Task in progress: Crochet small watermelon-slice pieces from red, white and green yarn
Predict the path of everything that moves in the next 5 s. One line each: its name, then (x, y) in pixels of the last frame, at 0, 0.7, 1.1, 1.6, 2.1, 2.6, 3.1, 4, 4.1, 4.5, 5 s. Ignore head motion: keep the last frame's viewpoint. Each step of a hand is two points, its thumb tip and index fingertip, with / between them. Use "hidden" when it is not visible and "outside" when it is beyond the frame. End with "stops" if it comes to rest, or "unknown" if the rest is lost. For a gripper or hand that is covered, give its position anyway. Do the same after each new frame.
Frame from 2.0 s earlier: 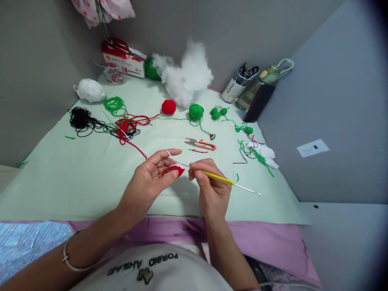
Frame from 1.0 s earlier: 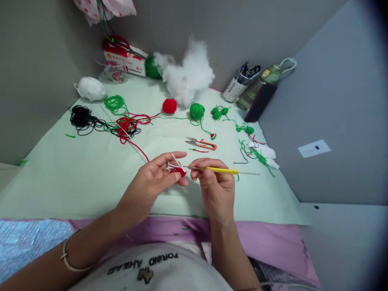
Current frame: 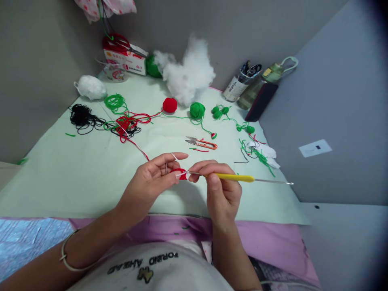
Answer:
yellow-handled crochet hook: (233, 177) (230, 179) (222, 165) (233, 173) (233, 170) (235, 185) (217, 212) (197, 219) (198, 218) (202, 218) (203, 219)
left hand: (182, 172)/(186, 157) (188, 164)/(188, 155) (186, 164)/(188, 157) (186, 168)/(188, 158) (186, 171)/(188, 157) (188, 173)/(188, 156) (186, 172)/(185, 153) (177, 162)/(183, 156) (178, 162)/(184, 155) (179, 164)/(180, 147) (183, 162)/(179, 147)
right hand: (212, 173)/(201, 174) (206, 172)/(198, 173) (211, 162)/(204, 168) (213, 170)/(203, 174) (215, 169)/(205, 174) (207, 177)/(197, 179) (193, 185)/(181, 180) (185, 184)/(172, 180) (186, 185)/(172, 181) (186, 184)/(176, 178) (185, 185)/(177, 178)

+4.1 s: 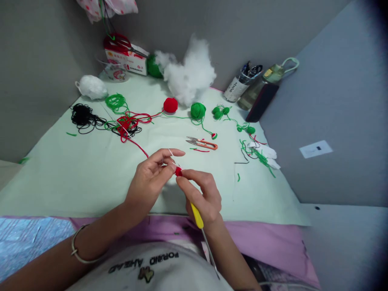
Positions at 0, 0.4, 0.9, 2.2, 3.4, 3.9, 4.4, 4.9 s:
left hand: (178, 162)/(184, 155) (179, 164)/(181, 147) (183, 162)/(179, 147) (188, 169)/(188, 150) (183, 160)/(183, 145) (185, 163)/(183, 144) (186, 163)/(182, 147) (189, 172)/(185, 146)
right hand: (186, 184)/(172, 181) (186, 184)/(176, 178) (185, 185)/(178, 178) (189, 186)/(182, 180) (188, 186)/(176, 181) (190, 184)/(178, 179) (190, 185)/(179, 179) (188, 184)/(181, 179)

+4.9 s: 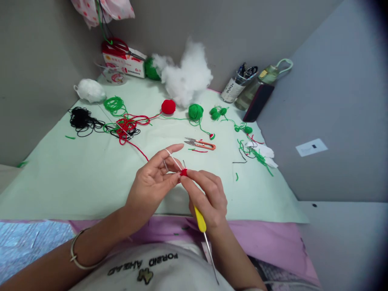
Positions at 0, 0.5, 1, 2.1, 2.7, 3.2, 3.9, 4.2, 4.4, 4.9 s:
yellow-handled crochet hook: (201, 220) (201, 223) (200, 222) (219, 195) (232, 185) (225, 185) (221, 173) (221, 172) (221, 169) (234, 176)
red and white crochet piece: (183, 173) (186, 174) (185, 175) (185, 175) (182, 179) (187, 181) (183, 173) (185, 173) (185, 173) (183, 175)
left hand: (186, 172)/(183, 147) (187, 169)/(181, 142) (188, 172)/(186, 149) (188, 170)/(188, 154) (183, 178)/(186, 154) (187, 180)/(189, 155) (188, 171)/(189, 154) (190, 173)/(188, 153) (187, 171)/(188, 156) (187, 171)/(188, 155)
right hand: (186, 184)/(179, 179) (189, 185)/(180, 180) (190, 189)/(182, 184) (196, 181)/(190, 173) (209, 179)/(201, 179) (201, 177)/(194, 177) (203, 168)/(195, 169) (199, 168)/(192, 167) (205, 165)/(197, 167) (212, 171)/(202, 172)

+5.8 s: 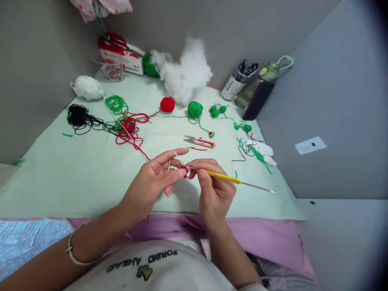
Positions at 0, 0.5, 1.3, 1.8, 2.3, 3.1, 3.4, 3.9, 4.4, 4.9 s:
yellow-handled crochet hook: (224, 177) (222, 173) (218, 202) (221, 179) (220, 169) (136, 122) (124, 134) (128, 146) (129, 147) (142, 144)
red and white crochet piece: (186, 171) (184, 171) (181, 171) (184, 172) (183, 171) (139, 142) (138, 146) (143, 151) (144, 153) (145, 154)
orange thread snips: (200, 142) (200, 142) (200, 142) (200, 142) (200, 142) (197, 133) (179, 154) (161, 163) stops
left hand: (191, 170)/(190, 152) (189, 170)/(190, 153) (187, 170)/(185, 149) (189, 169)/(190, 154) (189, 168)/(188, 161) (147, 133)/(137, 134) (145, 139)/(134, 143) (149, 147)/(141, 147) stops
right hand: (197, 169)/(189, 166) (202, 166)/(194, 166) (190, 182)/(181, 175) (197, 170)/(188, 168) (199, 164)/(191, 165) (206, 141)/(199, 139) (181, 164)/(175, 163) (169, 172)/(154, 158) (168, 173)/(152, 163) (168, 164)/(150, 165)

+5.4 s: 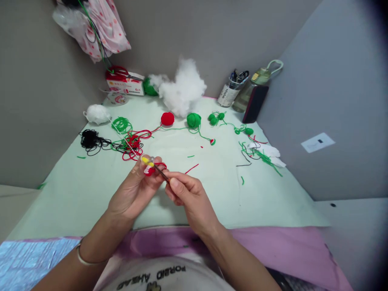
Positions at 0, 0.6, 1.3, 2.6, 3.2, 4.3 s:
yellow-handled crochet hook: (147, 163) (146, 169) (188, 177) (216, 171) (210, 198) (215, 169)
red and white crochet piece: (150, 170) (146, 173) (165, 176) (175, 178) (177, 179) (180, 181)
orange thread snips: (163, 175) (162, 177) (208, 154) stops
left hand: (153, 165)/(146, 163) (152, 163)/(146, 165) (170, 166)/(166, 169) (175, 173)/(178, 161) (176, 175)/(182, 163) (182, 179)/(183, 161)
right hand: (169, 178)/(157, 178) (167, 179)/(158, 180) (188, 176)/(192, 151) (201, 168)/(191, 173) (189, 184)/(178, 178) (203, 169)/(193, 173)

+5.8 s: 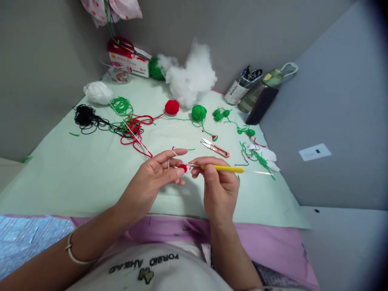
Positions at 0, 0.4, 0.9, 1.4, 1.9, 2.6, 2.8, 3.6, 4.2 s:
yellow-handled crochet hook: (226, 169) (224, 191) (222, 179) (220, 176) (204, 203) (201, 200) (223, 182) (209, 200) (216, 188)
right hand: (205, 164)/(196, 163) (197, 179)/(186, 171) (198, 170)/(190, 166) (200, 167)/(193, 165) (189, 181)/(181, 174) (189, 175)/(180, 168) (202, 172)/(193, 165) (189, 182)/(181, 173) (193, 174)/(185, 166)

